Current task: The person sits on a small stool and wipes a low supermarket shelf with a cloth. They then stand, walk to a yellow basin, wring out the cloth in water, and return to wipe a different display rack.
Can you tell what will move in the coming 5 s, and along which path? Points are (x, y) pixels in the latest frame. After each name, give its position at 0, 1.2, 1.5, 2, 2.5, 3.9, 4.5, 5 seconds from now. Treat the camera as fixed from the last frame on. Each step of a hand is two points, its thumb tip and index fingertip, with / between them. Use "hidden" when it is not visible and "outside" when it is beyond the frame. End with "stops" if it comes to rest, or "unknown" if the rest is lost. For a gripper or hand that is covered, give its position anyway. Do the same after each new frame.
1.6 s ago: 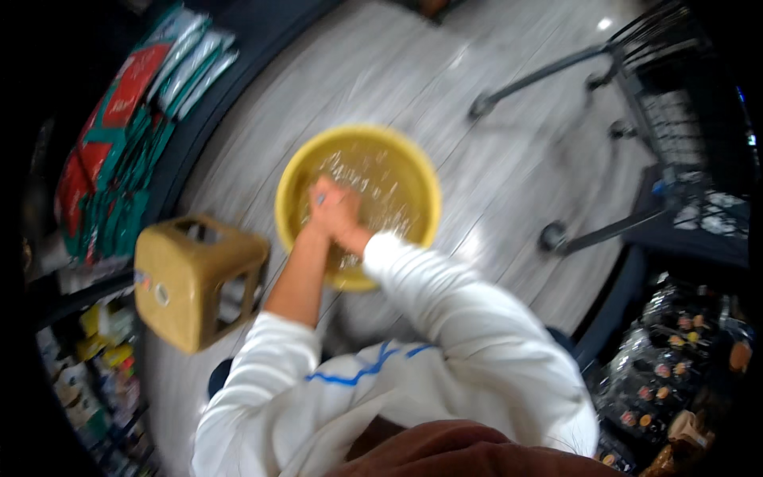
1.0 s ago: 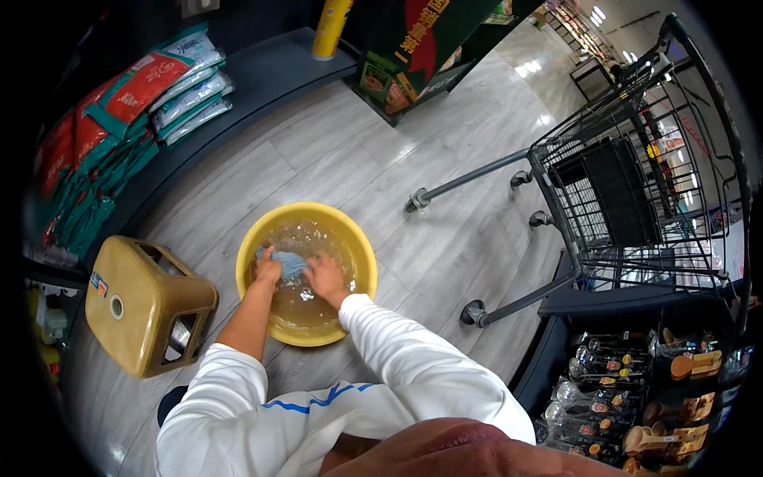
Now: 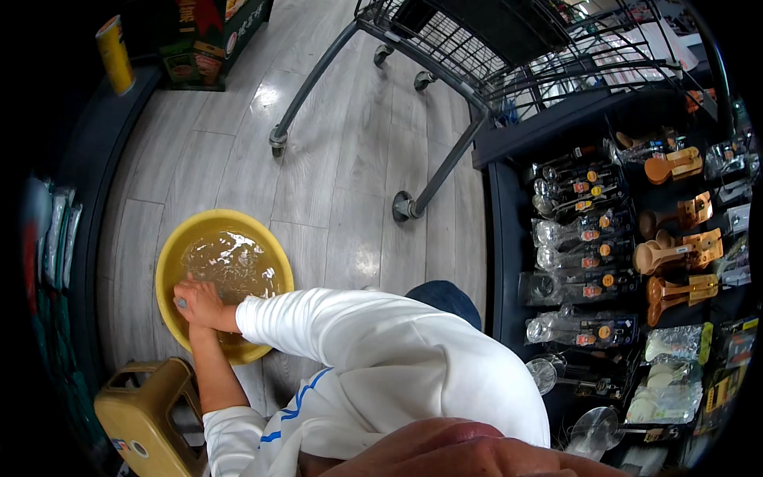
light blue cloth: (182, 303) (207, 300) (205, 291) (228, 284) (229, 292) (211, 286) (201, 293) (229, 303)
left hand: (180, 289)/(187, 277) (191, 283)/(207, 285) (198, 287)/(203, 276) (211, 268)/(220, 266) (213, 299)/(205, 291) (199, 287)/(193, 279) (194, 284)/(203, 273) (213, 272)/(222, 269)
right hand: (183, 307)/(184, 300) (203, 289)/(209, 288) (194, 335)/(196, 329) (211, 248)/(216, 249) (244, 283)/(237, 272) (232, 271)/(233, 263) (199, 331)/(203, 326) (195, 274)/(200, 275)

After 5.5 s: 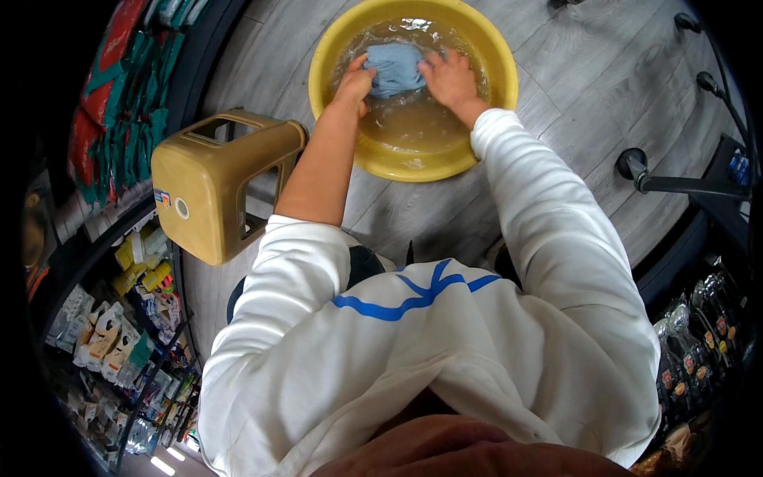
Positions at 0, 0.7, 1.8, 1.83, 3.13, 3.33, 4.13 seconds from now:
light blue cloth: (393, 68) (369, 83) (389, 81) (393, 83) (404, 68) (386, 79) (358, 82)
left hand: (379, 63)/(372, 55) (369, 73)/(382, 67) (379, 74)/(367, 63) (380, 75)/(368, 65) (374, 51)/(381, 50) (373, 75)/(369, 61) (361, 60)/(378, 57)
right hand: (424, 67)/(431, 58) (326, 122)/(332, 111) (426, 94)/(417, 74) (431, 88)/(426, 68) (437, 43)/(444, 45) (417, 86)/(420, 71) (334, 91)/(342, 88)

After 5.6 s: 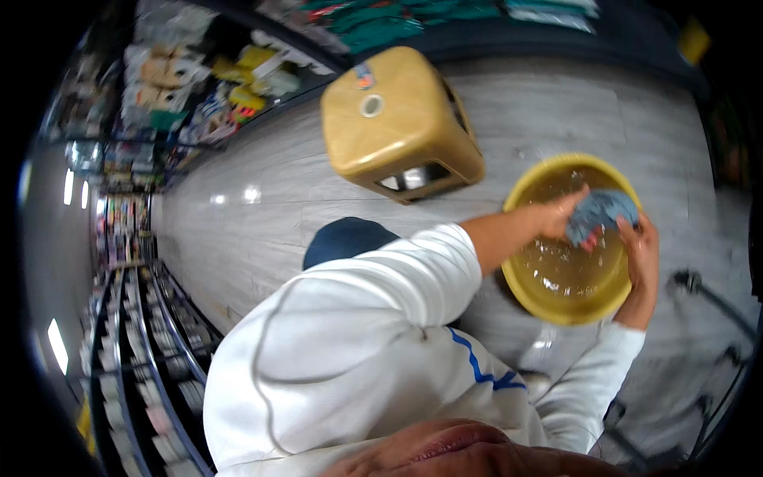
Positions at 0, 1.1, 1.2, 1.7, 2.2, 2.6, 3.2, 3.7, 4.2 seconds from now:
light blue cloth: (600, 212) (599, 243) (603, 244) (633, 252) (608, 253) (610, 239) (640, 268) (609, 240) (634, 226)
left hand: (586, 186)/(603, 222) (600, 269)/(596, 265) (595, 262)/(592, 254) (635, 238)/(633, 261) (609, 270)/(605, 266) (609, 250)/(610, 245) (644, 265)/(641, 275) (614, 249)/(612, 236) (633, 255)/(627, 255)
right hand: (619, 221)/(619, 209) (602, 225)/(601, 210) (600, 226)/(600, 214) (673, 247)/(652, 202) (618, 204)/(609, 204) (626, 199)/(614, 199) (680, 218)/(661, 192) (628, 190)/(619, 186) (663, 192)/(638, 179)

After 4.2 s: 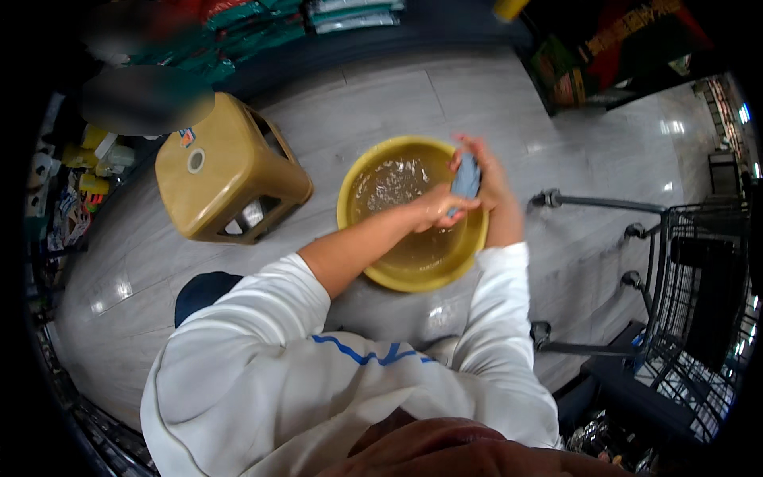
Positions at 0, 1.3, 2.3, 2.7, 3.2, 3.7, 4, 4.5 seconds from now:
light blue cloth: (466, 179) (471, 204) (379, 133) (400, 156) (478, 227) (495, 261) (394, 138) (396, 247)
yellow plastic basin: (414, 213) (414, 213) (415, 215) (435, 230) (499, 277) (518, 294) stops
left hand: (474, 203)/(468, 206) (481, 219)/(473, 206) (385, 150)/(372, 147) (409, 176)/(402, 176) (485, 249)/(480, 235) (491, 282)/(493, 257) (402, 156)/(389, 130) (403, 238)/(411, 241)
right hand: (485, 140)/(458, 138) (483, 144)/(468, 146) (473, 207)/(480, 196) (499, 226)/(497, 213) (545, 269)/(546, 261) (563, 269)/(568, 263) (564, 227)/(564, 220) (504, 181)/(502, 176)

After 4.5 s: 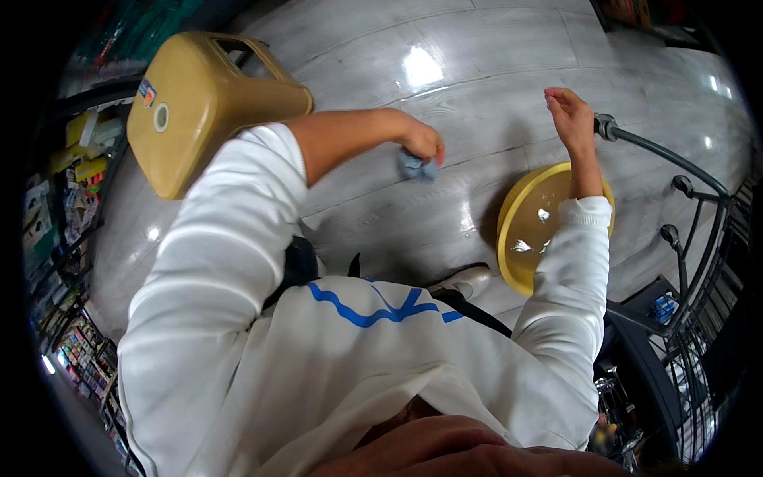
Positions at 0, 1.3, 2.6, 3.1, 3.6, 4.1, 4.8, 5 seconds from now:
light blue cloth: (417, 165) (226, 74) hidden hidden hidden hidden hidden hidden
tan plastic stool: (206, 107) (326, 15) (340, 2) stops
left hand: (425, 155)/(436, 157) (259, 8)/(253, 27) unknown
right hand: (552, 97)/(550, 91) (498, 90)/(494, 85) unknown

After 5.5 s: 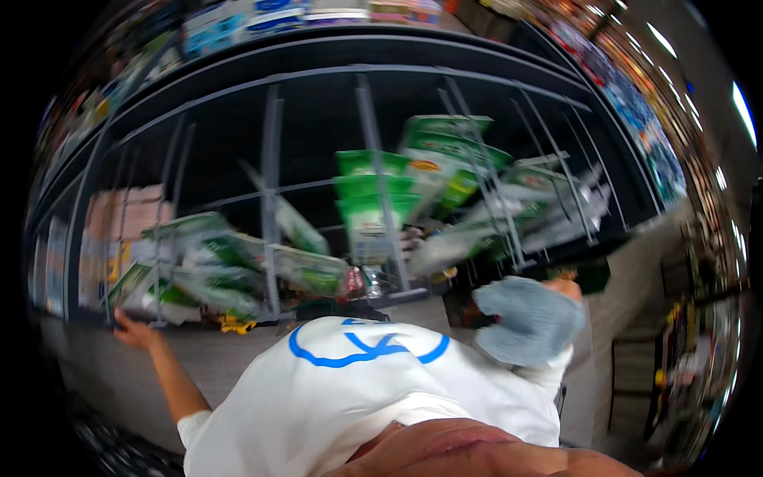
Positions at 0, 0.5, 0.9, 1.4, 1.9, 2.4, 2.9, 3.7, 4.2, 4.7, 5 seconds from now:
light blue cloth: (528, 320) (591, 154) (516, 75) outside (208, 54) (186, 74) (241, 59) (423, 65) (517, 84) (555, 95) (559, 98)
left hand: (117, 308)/(119, 313) (126, 311)/(123, 314) (125, 314)/(124, 314) (127, 308)/(124, 316) (128, 304)/(128, 311) (128, 299)/(127, 308) (131, 308)/(124, 316) (120, 307)/(117, 315) (119, 312)/(113, 320) (122, 327)/(109, 322) (117, 330)/(110, 326)
right hand: (548, 304)/(539, 318) (606, 164)/(588, 156) (545, 25)/(520, 12) outside (165, 47)/(166, 41) (150, 71)/(146, 69) (216, 47)/(204, 50) (416, 30)/(400, 24) (522, 55)/(509, 46) (560, 71)/(557, 67) (573, 77)/(574, 75)

